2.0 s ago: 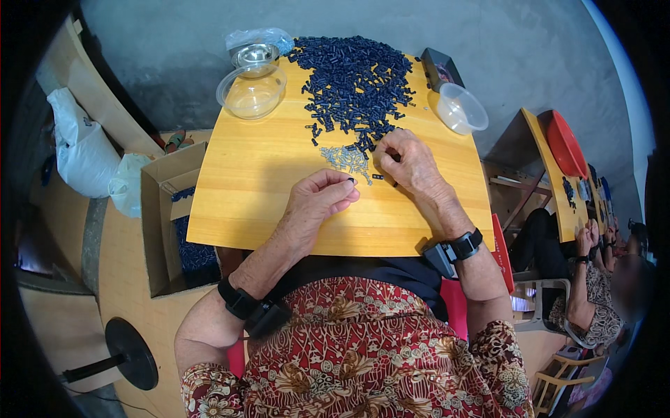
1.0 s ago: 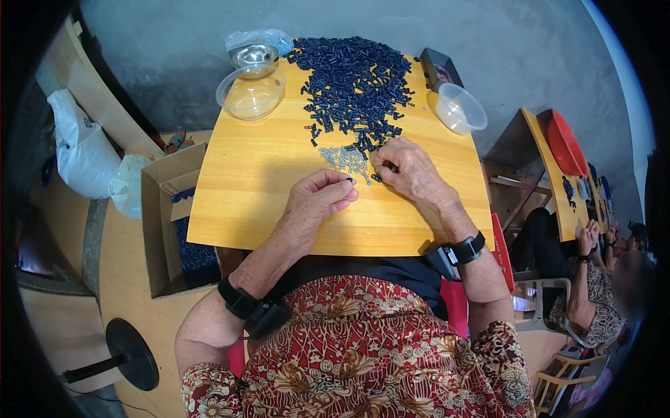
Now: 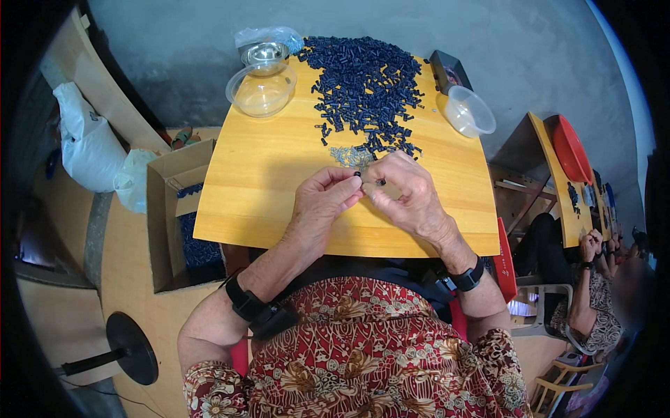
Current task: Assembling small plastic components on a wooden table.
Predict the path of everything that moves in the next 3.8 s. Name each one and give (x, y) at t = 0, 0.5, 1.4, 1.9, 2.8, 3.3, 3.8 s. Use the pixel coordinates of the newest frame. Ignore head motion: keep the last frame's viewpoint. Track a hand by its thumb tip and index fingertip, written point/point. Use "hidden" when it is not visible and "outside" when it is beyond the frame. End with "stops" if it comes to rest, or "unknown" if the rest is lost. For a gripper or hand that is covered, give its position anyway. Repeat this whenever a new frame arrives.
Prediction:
dark blue plastic clip half: (357, 175) (362, 178) (370, 184) (369, 187) (368, 183) (369, 180) (373, 186)
right hand: (373, 189)/(375, 180) (374, 188)/(377, 180) (386, 189)/(390, 183) (385, 194)/(388, 189) (374, 194)/(378, 180) (374, 190)/(380, 178) (375, 193)/(382, 184)

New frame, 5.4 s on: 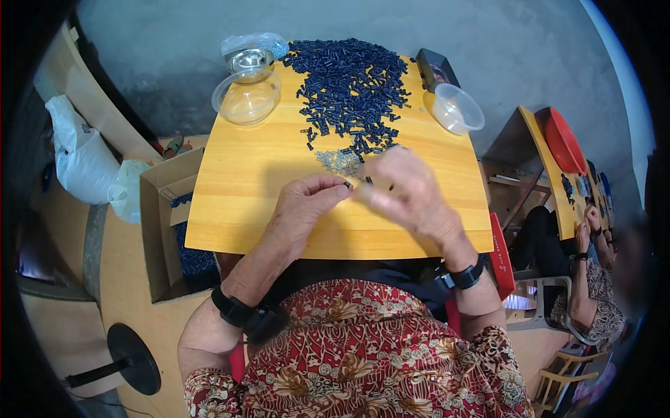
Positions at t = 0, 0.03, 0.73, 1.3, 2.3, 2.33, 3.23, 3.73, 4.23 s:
dark blue plastic clip half: (347, 185) (346, 185) (348, 184) (349, 178) (351, 180) (352, 180) (355, 182) (360, 188) (362, 190)
left hand: (345, 190)/(349, 186) (343, 189)/(347, 185) (345, 187)/(347, 185) (348, 185)/(349, 180) (349, 187)/(348, 182) (349, 187)/(348, 182) (351, 189)/(349, 181) (356, 195)/(357, 186) (358, 197)/(360, 189)
right hand: (371, 188)/(372, 176) (381, 175)/(383, 163) (413, 147)/(413, 145) (371, 197)/(370, 188) (371, 199)/(368, 189) (370, 199)/(367, 189) (369, 197)/(373, 190) (384, 187)/(388, 181) (379, 191)/(382, 183)

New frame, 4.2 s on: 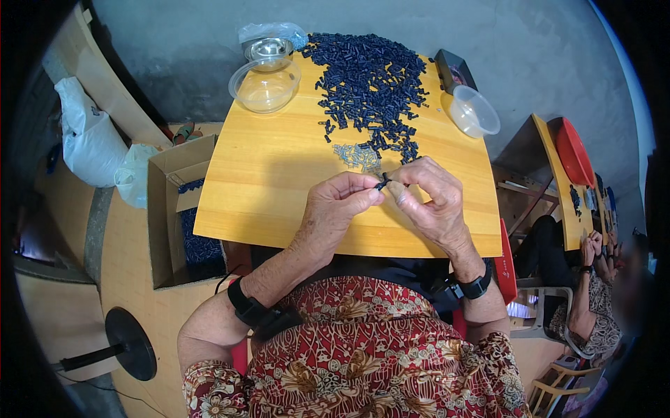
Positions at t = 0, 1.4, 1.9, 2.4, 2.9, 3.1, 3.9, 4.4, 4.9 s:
right hand: (397, 188)/(401, 180) (380, 194)/(384, 171) (381, 197)/(387, 175) (388, 194)/(385, 183) (385, 195)/(386, 170) (381, 198)/(382, 172) (379, 201)/(385, 176) (391, 194)/(387, 181) (390, 194)/(390, 179)

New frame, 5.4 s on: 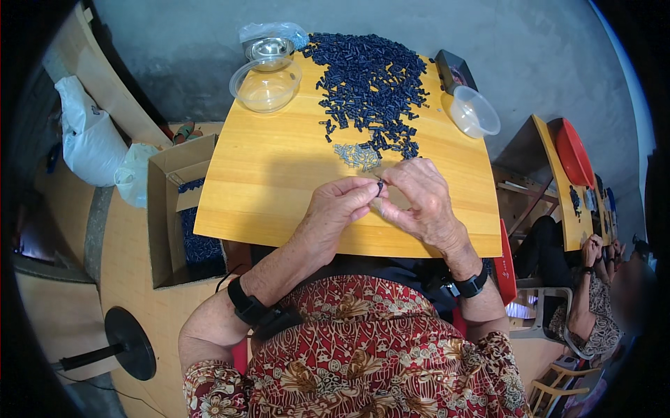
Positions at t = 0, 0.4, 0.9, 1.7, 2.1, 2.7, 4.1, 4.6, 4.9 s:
dark blue plastic clip half: (379, 187) (380, 186) (381, 192) (382, 189) (380, 190) (379, 187) (380, 196) (369, 201) (368, 202)
dark blue plastic clip half: (381, 185) (382, 184) (384, 185) (385, 186) (384, 186) (382, 185) hidden (372, 198) (371, 198)
left hand: (374, 187)/(381, 187) (376, 191)/(384, 193) (378, 196)/(384, 199) (379, 195)/(386, 196) (378, 197)/(384, 193) (375, 190)/(381, 189) (377, 198)/(385, 205) (373, 163)/(389, 163) (383, 155)/(411, 174)
right hand: (381, 200)/(384, 176) (382, 199)/(387, 177) (383, 204)/(393, 190) (391, 201)/(393, 184) (391, 195)/(393, 191) (382, 203)/(390, 183) (377, 206)/(394, 203) (364, 207)/(377, 198) (362, 206)/(372, 192)

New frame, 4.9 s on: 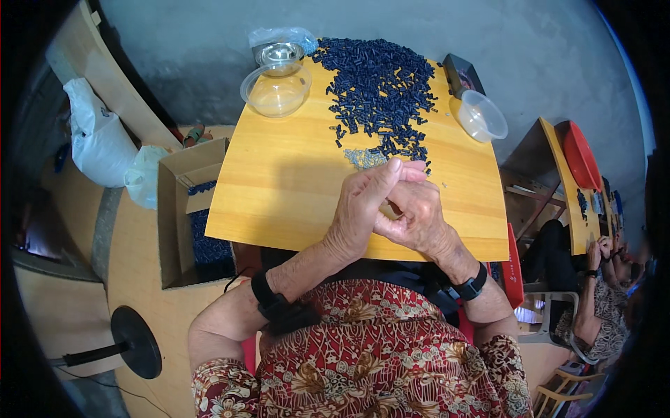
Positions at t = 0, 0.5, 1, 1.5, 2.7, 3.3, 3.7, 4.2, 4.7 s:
dark blue plastic clip half: (377, 206) (376, 206) (374, 207) (399, 185) hidden hidden hidden hidden hidden
dark blue plastic clip half: (380, 203) (379, 203) (377, 204) (404, 183) hidden hidden hidden hidden hidden
left hand: (391, 160)/(418, 178) (388, 167)/(409, 197) (382, 159)/(406, 187) (382, 166)/(389, 174) (152, 192)/(149, 185) (270, 158)/(277, 151) (347, 160)/(353, 156) (342, 170)/(349, 167) (344, 173)/(349, 172)
right hand: (371, 210)/(381, 197) (367, 214)/(373, 197) (370, 213)/(379, 201) (391, 190)/(405, 184) (399, 181)/(399, 175) (394, 180)/(396, 177) (393, 181)/(396, 178) (392, 181)/(395, 177) (391, 176)/(392, 175)

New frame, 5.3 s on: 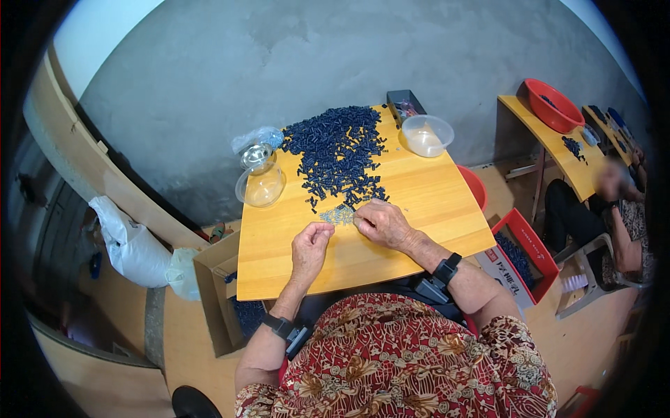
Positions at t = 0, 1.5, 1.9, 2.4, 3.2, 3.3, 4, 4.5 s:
dark blue plastic clip half: hidden (364, 221) (356, 225) (347, 230) stops
left hand: (327, 231)/(331, 229) (329, 230)/(333, 229) (336, 228)/(340, 225) (343, 234)/(349, 229) stops
right hand: (361, 220)/(362, 219) (370, 226)/(370, 217) (364, 229)/(362, 218) (353, 237)/(350, 228) stops

